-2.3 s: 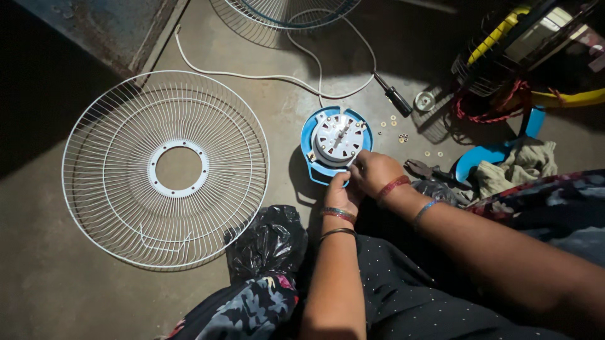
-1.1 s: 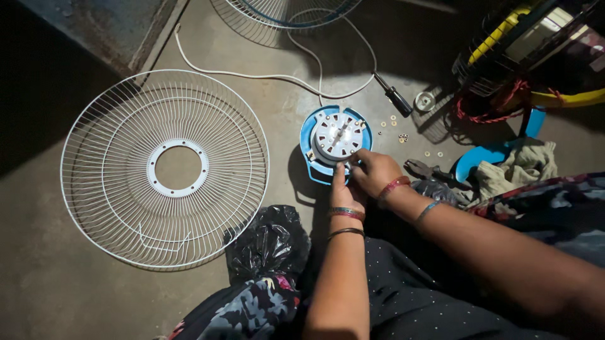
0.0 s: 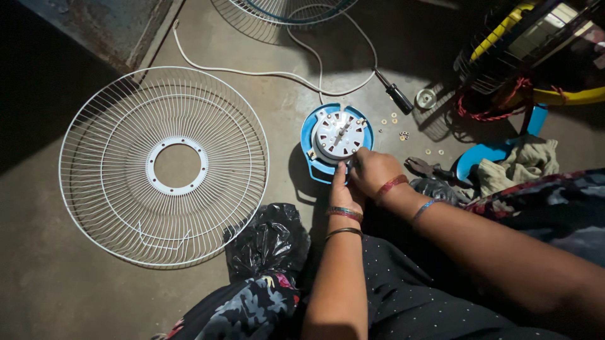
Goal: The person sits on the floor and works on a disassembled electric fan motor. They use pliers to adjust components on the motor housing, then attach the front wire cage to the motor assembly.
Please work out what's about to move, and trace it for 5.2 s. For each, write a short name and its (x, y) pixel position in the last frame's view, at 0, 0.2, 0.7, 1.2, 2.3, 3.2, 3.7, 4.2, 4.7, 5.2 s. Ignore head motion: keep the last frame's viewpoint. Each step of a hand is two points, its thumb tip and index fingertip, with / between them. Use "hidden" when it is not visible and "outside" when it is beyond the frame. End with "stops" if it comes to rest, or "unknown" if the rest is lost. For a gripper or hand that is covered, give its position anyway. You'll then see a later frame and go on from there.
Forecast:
fan motor with blue housing: (337, 139) (338, 139) (341, 140) (344, 136) (363, 138) (372, 146) (361, 137) (365, 138) (356, 137) (355, 141)
left hand: (340, 164)/(353, 157) (341, 164)/(355, 158) (343, 164)/(358, 158) (304, 160)/(321, 155) (318, 117)/(320, 114) (337, 125)/(337, 139) (324, 134)/(324, 145) (328, 131)/(327, 145) (309, 131)/(311, 138) (308, 132)/(309, 137)
right hand: (352, 164)/(362, 161) (352, 166)/(363, 161) (356, 163)/(364, 162) (358, 182)/(364, 175) (371, 178)/(378, 177) (397, 152)/(399, 148) (392, 130)/(392, 119) (433, 162)/(437, 157) (392, 145)/(395, 140) (388, 140)/(392, 136)

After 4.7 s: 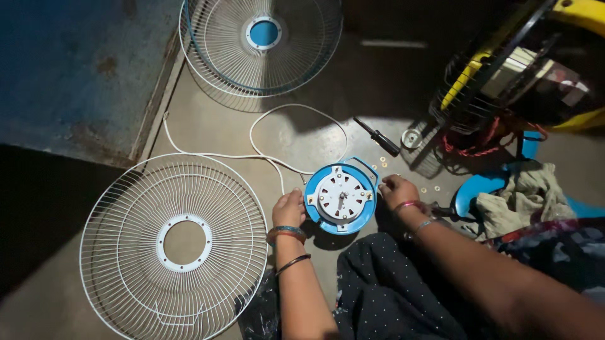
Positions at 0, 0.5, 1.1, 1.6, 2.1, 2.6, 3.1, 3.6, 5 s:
left hand: (297, 189)/(301, 193) (297, 188)/(300, 192) (296, 189)/(300, 193) (299, 185)/(303, 190) (291, 169)/(293, 168) (334, 141)/(333, 140) (388, 187)/(387, 185) (386, 290)/(381, 284) (387, 268)/(377, 257)
right hand: (382, 187)/(385, 181) (377, 184)/(381, 178) (378, 183)/(379, 182) (393, 178)/(394, 179) (426, 180)/(429, 184) (422, 212)/(430, 214) (426, 215)/(422, 212) (414, 223)/(419, 217) (436, 218)/(443, 214)

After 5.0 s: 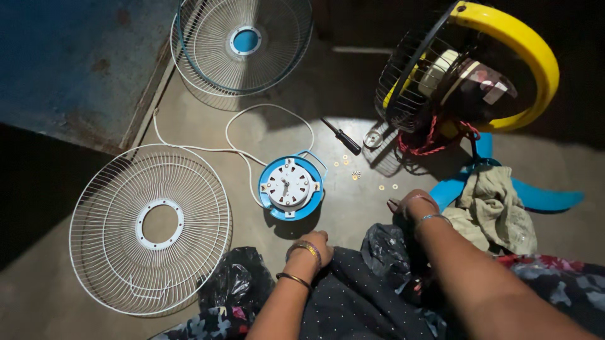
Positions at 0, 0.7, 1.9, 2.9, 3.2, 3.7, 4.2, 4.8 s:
fan motor with blue housing: (291, 188) (291, 188) (258, 189) (287, 171) stops
blue plastic fan blade: (482, 167) (482, 167) (482, 167) (482, 167) (482, 167) (482, 167) (466, 168) (478, 152)
crumpled beige rag: (492, 212) (492, 212) (492, 212) (492, 212) (492, 212) (492, 212) (492, 212) (482, 199)
left hand: (329, 249)/(325, 240) (273, 210)/(274, 207) (249, 201)/(254, 199) (303, 210)/(318, 210) (323, 202)/(328, 205) (338, 209)/(341, 211) (357, 218)/(364, 215) (361, 223)/(369, 220)
right hand: (399, 211)/(408, 208) (332, 172)/(333, 177) (276, 181)/(276, 176) (318, 207)/(322, 210) (323, 218)/(319, 213) (449, 205)/(442, 184) (429, 213)/(447, 186) (441, 187)/(441, 189)

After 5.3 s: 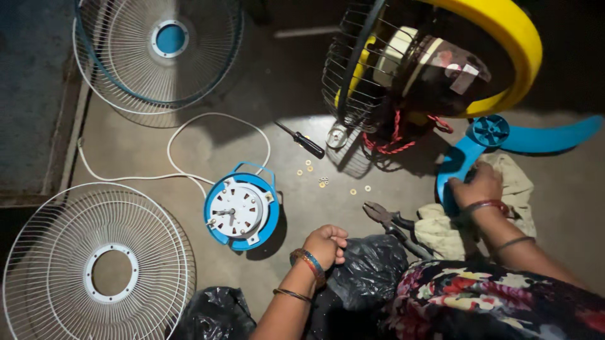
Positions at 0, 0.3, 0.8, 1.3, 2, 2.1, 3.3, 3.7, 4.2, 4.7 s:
fan motor with blue housing: (241, 211) (241, 211) (241, 211) (241, 211) (241, 211) (241, 211) (205, 164) (229, 170) (270, 233) (287, 216)
blue plastic fan blade: (489, 131) (466, 144) stops
black-handled screwdriver: (302, 140) (302, 140) (302, 140) (302, 140) (344, 127) (340, 128) (281, 157) stops
crumpled beige rag: (492, 208) (509, 187) stops
left hand: (336, 243)/(346, 236) (327, 246)/(336, 240) (320, 259)/(326, 251) (324, 256)/(329, 247) (319, 264)/(326, 255) (319, 265)/(326, 256) (185, 183)/(200, 199) (209, 191)/(213, 198) (247, 248)/(258, 249) (245, 223)/(255, 234)
right hand: (454, 180)/(475, 167) (370, 179)/(371, 161) (337, 170)/(331, 154) (349, 172)/(346, 161) (351, 141)/(367, 137) (351, 145)/(364, 143) (235, 129)/(226, 130) (264, 152)/(254, 138) (303, 213)/(294, 198) (315, 194)/(309, 182)

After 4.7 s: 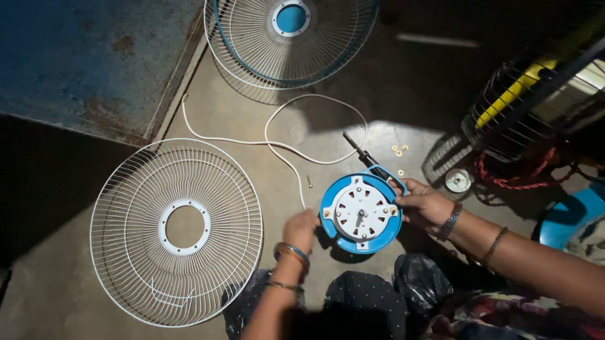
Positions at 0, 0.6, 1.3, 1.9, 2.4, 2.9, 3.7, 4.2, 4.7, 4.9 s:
fan motor with blue housing: (361, 213) (361, 213) (365, 195) (365, 195) (365, 195) (382, 186) (386, 187) stops
left hand: (308, 209)/(314, 223) (305, 180)/(303, 182) (306, 184)/(305, 192) (405, 221)/(410, 227) (382, 215)/(380, 220) (371, 233)/(371, 236) (385, 228)/(384, 232) (381, 234)/(376, 238) (381, 232)/(378, 233) (381, 232)/(380, 233)
right hand: (396, 198)/(389, 184) (412, 202)/(405, 198) (441, 184)/(435, 182) (432, 257)/(427, 231) (392, 217)/(391, 211) (407, 225)/(404, 219) (397, 227)/(391, 223) (397, 228)/(392, 228) (391, 230)/(385, 230) (393, 230)/(388, 227)

